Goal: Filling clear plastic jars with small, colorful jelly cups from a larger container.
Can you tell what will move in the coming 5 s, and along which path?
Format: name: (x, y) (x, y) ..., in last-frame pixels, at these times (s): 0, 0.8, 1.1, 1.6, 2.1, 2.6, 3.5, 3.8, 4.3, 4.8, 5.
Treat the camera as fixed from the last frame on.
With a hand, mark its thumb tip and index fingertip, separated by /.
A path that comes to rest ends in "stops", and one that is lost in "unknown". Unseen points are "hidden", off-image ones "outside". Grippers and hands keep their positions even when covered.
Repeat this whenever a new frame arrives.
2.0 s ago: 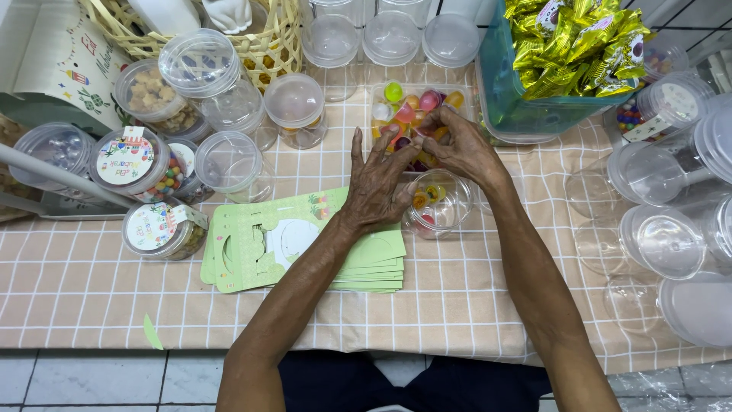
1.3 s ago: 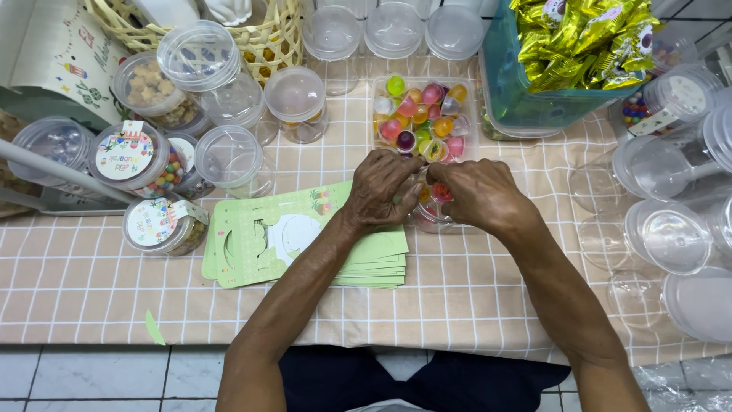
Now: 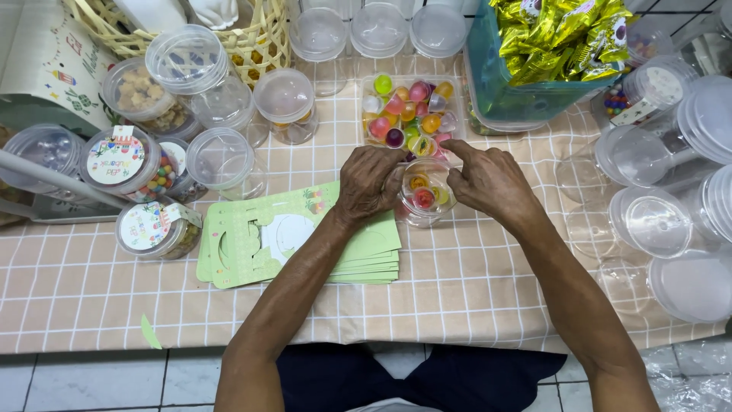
white jelly cup: hidden hidden hidden hidden hidden hidden hidden (446, 118) (456, 124) (425, 188) (423, 193)
left hand: (402, 171)/(410, 156) (357, 141)/(369, 125) (356, 135)/(360, 118) (361, 137)/(365, 119) (360, 136)/(363, 119) (365, 136)/(363, 119) (360, 136)/(357, 117) (362, 134)/(357, 116) (365, 134)/(359, 115) stops
right hand: (457, 174)/(445, 148) (462, 136)/(456, 130) (458, 120)/(451, 109) (451, 133)/(444, 114) (440, 134)/(428, 115) (451, 140)/(441, 115) (442, 139)/(441, 121) (447, 129)/(448, 120) (450, 133)/(449, 121) (426, 197)/(413, 188) (424, 199)/(414, 191)

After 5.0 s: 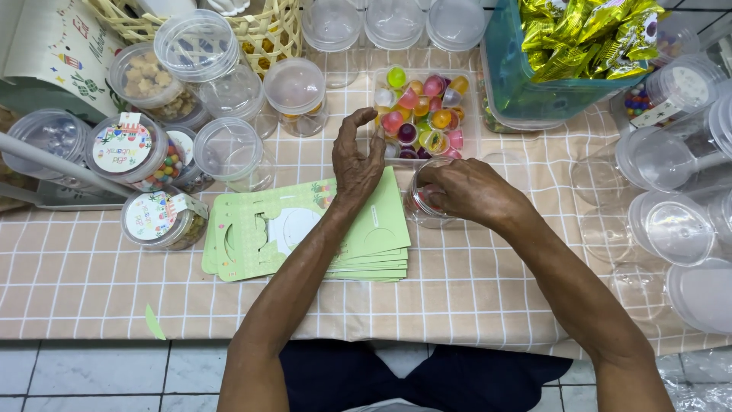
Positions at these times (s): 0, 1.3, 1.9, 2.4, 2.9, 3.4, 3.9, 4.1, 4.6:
white jelly cup: (432, 191) hidden hidden hidden (449, 207) stops
right hand: (433, 197)/(423, 189) (437, 191)/(422, 184) (455, 202)/(436, 193) (448, 207)/(437, 201) (462, 156)/(454, 142) (473, 145)/(465, 129) (480, 160)/(473, 141) (472, 158)/(471, 141) (448, 138)/(440, 112)

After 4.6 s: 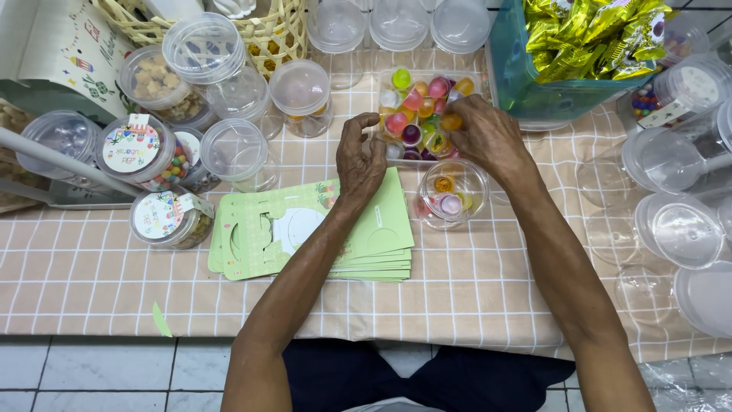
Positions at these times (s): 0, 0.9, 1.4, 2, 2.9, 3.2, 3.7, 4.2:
orange jelly cup: (451, 121) (469, 165) (455, 188) (445, 190) stops
yellow jelly cup: (438, 143) (438, 143) (438, 143) (438, 143) (438, 143) (438, 143) (438, 139) (452, 130)
left hand: (375, 137)/(377, 120) (380, 139)/(386, 122) (385, 139)/(392, 122) (387, 139)/(393, 123) (375, 136)/(373, 114) (378, 140)/(377, 112) (386, 140)/(389, 122) (385, 141)/(390, 120)
right hand: (453, 138)/(445, 112) (464, 172)/(468, 163) (456, 207)/(450, 184) (459, 201)/(443, 186) (472, 135)/(470, 131) (468, 137)/(460, 129) (449, 139)/(434, 127) (462, 124)/(455, 115)

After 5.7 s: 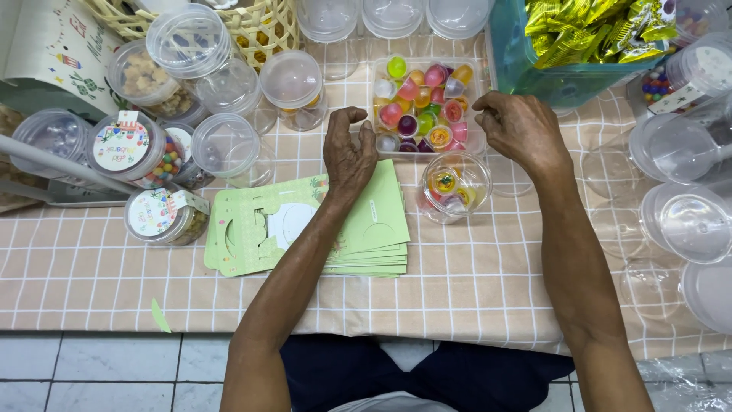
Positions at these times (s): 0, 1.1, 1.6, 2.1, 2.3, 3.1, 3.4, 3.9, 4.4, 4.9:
pinkish-red jelly cup: (452, 111) (452, 112) (454, 112) (452, 113) (453, 115) (448, 183) (440, 192) (442, 195) (454, 198) (453, 199)
left hand: (364, 124)/(364, 114) (381, 134)/(382, 119) (381, 135)/(381, 113) (383, 135)/(380, 112) (382, 136)/(380, 112) (385, 136)/(385, 110) (419, 189)/(439, 145) (421, 162)/(432, 136) (398, 146)/(412, 107) (454, 235)/(459, 142)
right hand: (488, 119)/(477, 110) (463, 124)/(456, 109) (455, 124)/(453, 109) (456, 116)/(459, 114) (465, 107)/(465, 108) (462, 172)/(452, 172) (461, 167)/(453, 172) (447, 234)/(438, 154) (464, 222)/(469, 137) (474, 225)/(463, 122)

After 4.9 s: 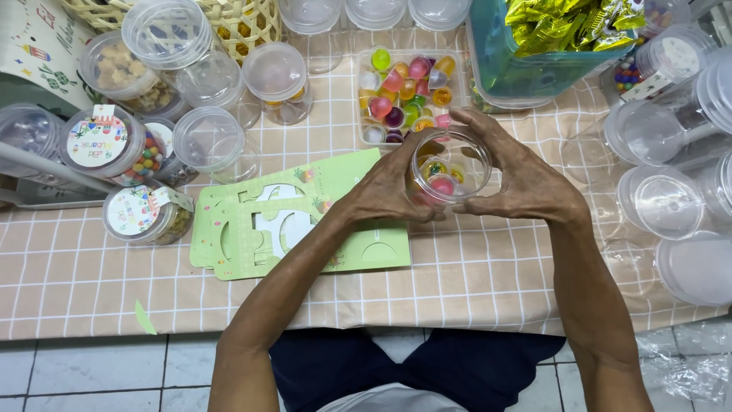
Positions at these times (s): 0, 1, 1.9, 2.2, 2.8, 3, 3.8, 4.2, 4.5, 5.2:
clear plastic jar: (447, 169) (445, 175) (440, 172) (442, 176) (443, 166) (429, 146) (409, 134) stops
clear plastic jar lid: hidden (507, 138) (447, 162) (451, 165) (448, 155) (431, 130) (400, 122) stops
stack of green packaging cards: (300, 217) (300, 218) (297, 219) (297, 219) (297, 219) (299, 222) (285, 221) stops
left hand: (444, 222)/(446, 131) (442, 214)/(437, 138) (444, 213)/(435, 136) (440, 214)/(438, 138) (454, 205)/(424, 114) (440, 186)/(398, 101) (415, 166)/(376, 90) (417, 171)/(384, 97) (421, 160)/(377, 90) (413, 161)/(380, 94)
right hand: (463, 211)/(449, 110) (505, 166)/(506, 111) (448, 198)/(421, 130) (458, 204)/(420, 137) (453, 199)/(426, 106) (453, 145)/(440, 62) (400, 163)/(379, 90) (396, 170)/(381, 98) (381, 155)/(374, 85) (372, 155)/(359, 97)

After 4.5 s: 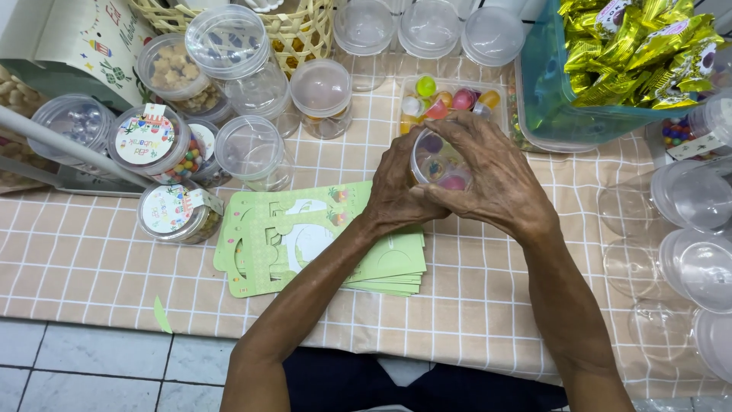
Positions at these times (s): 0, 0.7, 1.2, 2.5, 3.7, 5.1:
left hand: (461, 198)/(427, 123) (452, 197)/(427, 127) (455, 199)/(426, 127) (458, 203)/(427, 129) (452, 216)/(434, 130) (451, 213)/(437, 135)
right hand: (424, 190)/(427, 120) (415, 189)/(409, 130) (432, 200)/(412, 133) (449, 201)/(435, 125) (449, 193)/(445, 119) (448, 194)/(445, 132)

